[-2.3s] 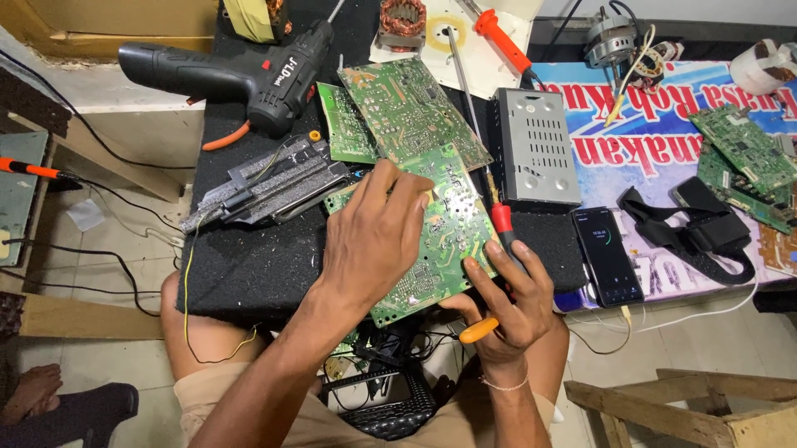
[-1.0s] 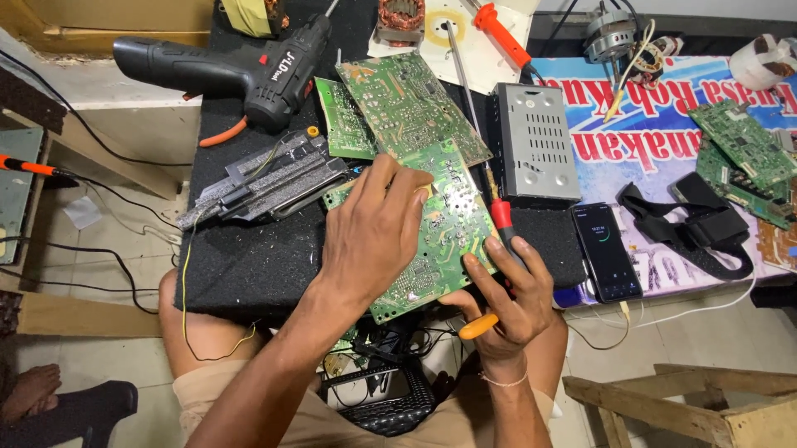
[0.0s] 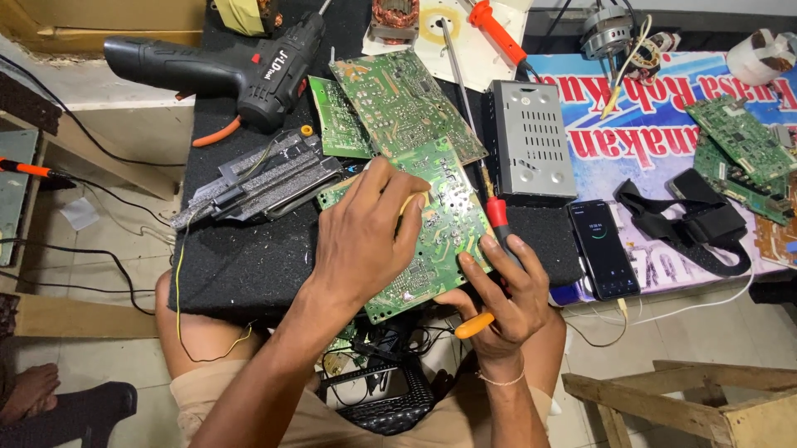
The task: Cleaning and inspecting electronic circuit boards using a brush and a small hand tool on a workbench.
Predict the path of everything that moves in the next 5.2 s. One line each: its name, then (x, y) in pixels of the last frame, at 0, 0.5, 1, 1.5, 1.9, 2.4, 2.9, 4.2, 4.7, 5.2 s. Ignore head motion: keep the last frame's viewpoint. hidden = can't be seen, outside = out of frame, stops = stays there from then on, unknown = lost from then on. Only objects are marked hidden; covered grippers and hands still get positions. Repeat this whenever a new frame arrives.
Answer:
small wooden-handled brush: (408, 199) (403, 191) (401, 189) (405, 192) (404, 190) stops

